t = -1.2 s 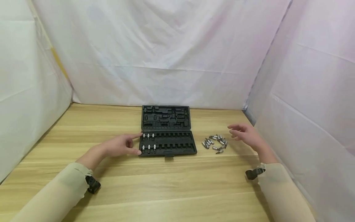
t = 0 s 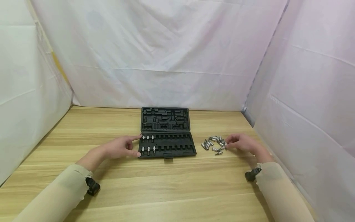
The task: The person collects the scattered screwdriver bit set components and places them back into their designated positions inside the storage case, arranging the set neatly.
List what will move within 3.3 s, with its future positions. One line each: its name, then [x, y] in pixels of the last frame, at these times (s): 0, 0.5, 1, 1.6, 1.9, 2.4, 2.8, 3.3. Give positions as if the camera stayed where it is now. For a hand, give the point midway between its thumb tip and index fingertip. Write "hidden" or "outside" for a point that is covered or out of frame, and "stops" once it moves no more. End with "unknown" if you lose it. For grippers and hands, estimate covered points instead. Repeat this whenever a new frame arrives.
silver screwdriver bit socket: [226, 146] [227, 145] [224, 137] [207, 127] [195, 126] [178, 126] [169, 127] [164, 129]
right hand: [227, 146] [228, 146] [226, 139] [208, 129] [196, 126] [178, 126] [169, 128] [164, 129]

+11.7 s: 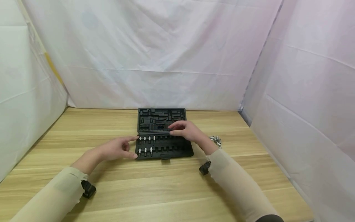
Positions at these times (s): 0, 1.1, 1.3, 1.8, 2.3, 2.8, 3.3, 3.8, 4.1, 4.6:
silver screwdriver bit socket: hidden [216, 153] [216, 153] [216, 153] [216, 153] [216, 149] [208, 140] [198, 133] [192, 130] [179, 129]
right hand: [169, 131] [213, 139] [216, 144] [219, 152] [219, 155] [217, 151] [209, 140] [198, 131] [192, 129] [179, 128]

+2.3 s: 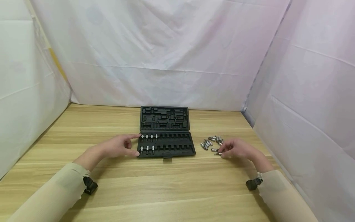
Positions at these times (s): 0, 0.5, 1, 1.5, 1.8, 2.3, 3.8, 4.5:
silver screwdriver bit socket: [219, 154] [219, 149] [210, 140] [201, 132] [194, 130] [181, 128] [162, 134] [161, 136]
right hand: [222, 156] [220, 151] [211, 140] [200, 131] [194, 129] [181, 127] [161, 134] [161, 136]

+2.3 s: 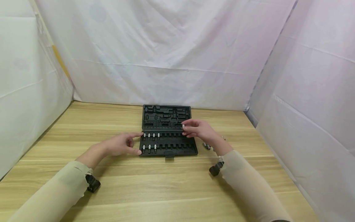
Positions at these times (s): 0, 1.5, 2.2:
silver screwdriver bit socket: [184, 127] [164, 133] [163, 135]
right hand: [183, 126] [163, 133] [163, 135]

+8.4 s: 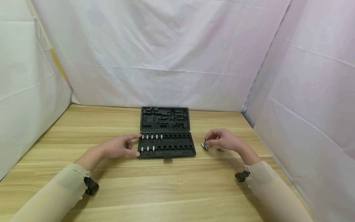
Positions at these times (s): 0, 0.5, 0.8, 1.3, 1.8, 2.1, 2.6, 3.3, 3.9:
silver screwdriver bit socket: [205, 142] [194, 134] [189, 131] [179, 131] [172, 131] [168, 133] [166, 135] stops
right hand: [207, 143] [193, 133] [187, 130] [179, 130] [171, 131] [167, 133] [165, 135] [166, 136] [167, 129]

